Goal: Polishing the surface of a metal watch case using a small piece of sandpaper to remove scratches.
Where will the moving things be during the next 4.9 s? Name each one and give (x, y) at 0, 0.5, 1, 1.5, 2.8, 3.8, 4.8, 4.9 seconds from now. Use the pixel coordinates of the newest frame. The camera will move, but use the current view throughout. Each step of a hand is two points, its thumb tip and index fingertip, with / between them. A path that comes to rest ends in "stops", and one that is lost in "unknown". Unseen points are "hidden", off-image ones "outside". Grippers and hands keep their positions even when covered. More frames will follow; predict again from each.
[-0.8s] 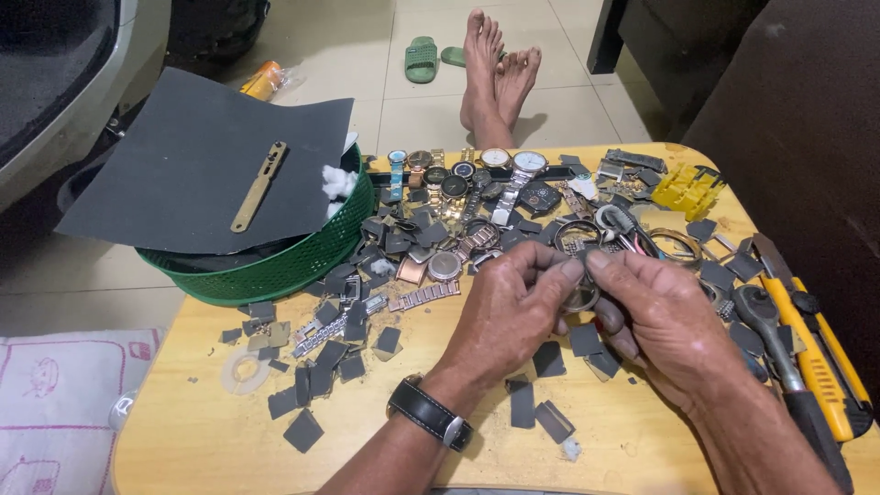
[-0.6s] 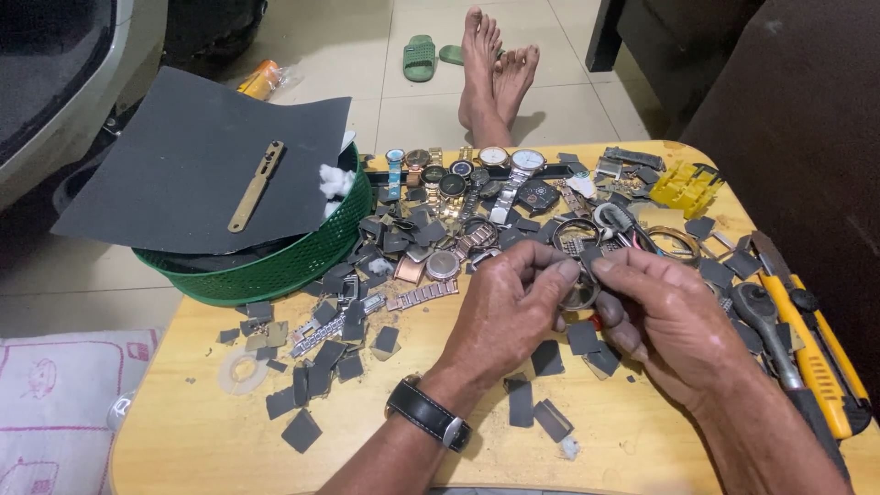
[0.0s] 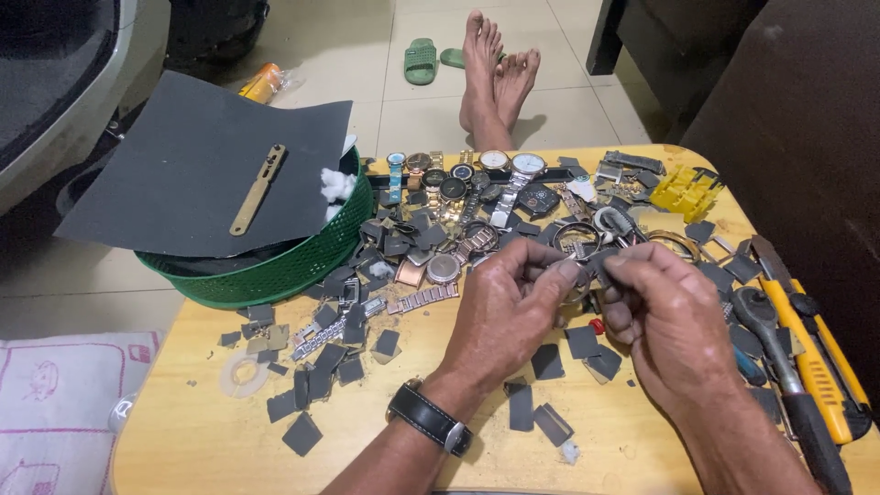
left hand: (570, 275)/(565, 271) (575, 284)/(575, 277) (580, 287)/(575, 281) (580, 286)/(578, 278) (588, 289)/(577, 293) (591, 299)/(579, 300) (582, 288)/(575, 284) (584, 291)/(577, 286)
right hand: (619, 264)/(615, 271) (608, 272)/(602, 260) (610, 272)/(609, 262) (613, 269)/(606, 260) (611, 263)/(604, 257) (611, 265)/(609, 248) (602, 272)/(597, 253) (605, 271)/(602, 251)

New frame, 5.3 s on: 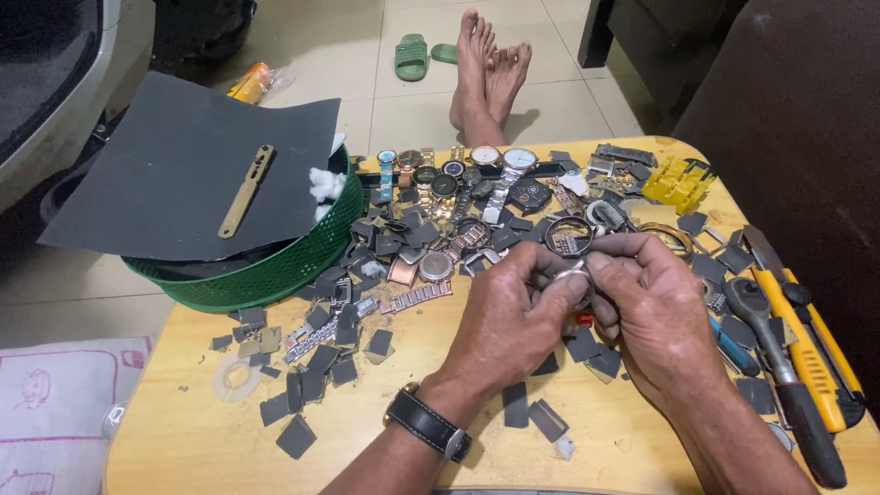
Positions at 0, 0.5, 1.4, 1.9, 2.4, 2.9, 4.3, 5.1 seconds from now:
right hand: (598, 263)/(595, 248) (601, 259)/(602, 242) (601, 270)/(598, 245) (597, 267)/(597, 250) (590, 259)/(580, 278) (589, 261)/(579, 270) (609, 259)/(582, 248) (599, 263)/(582, 261)

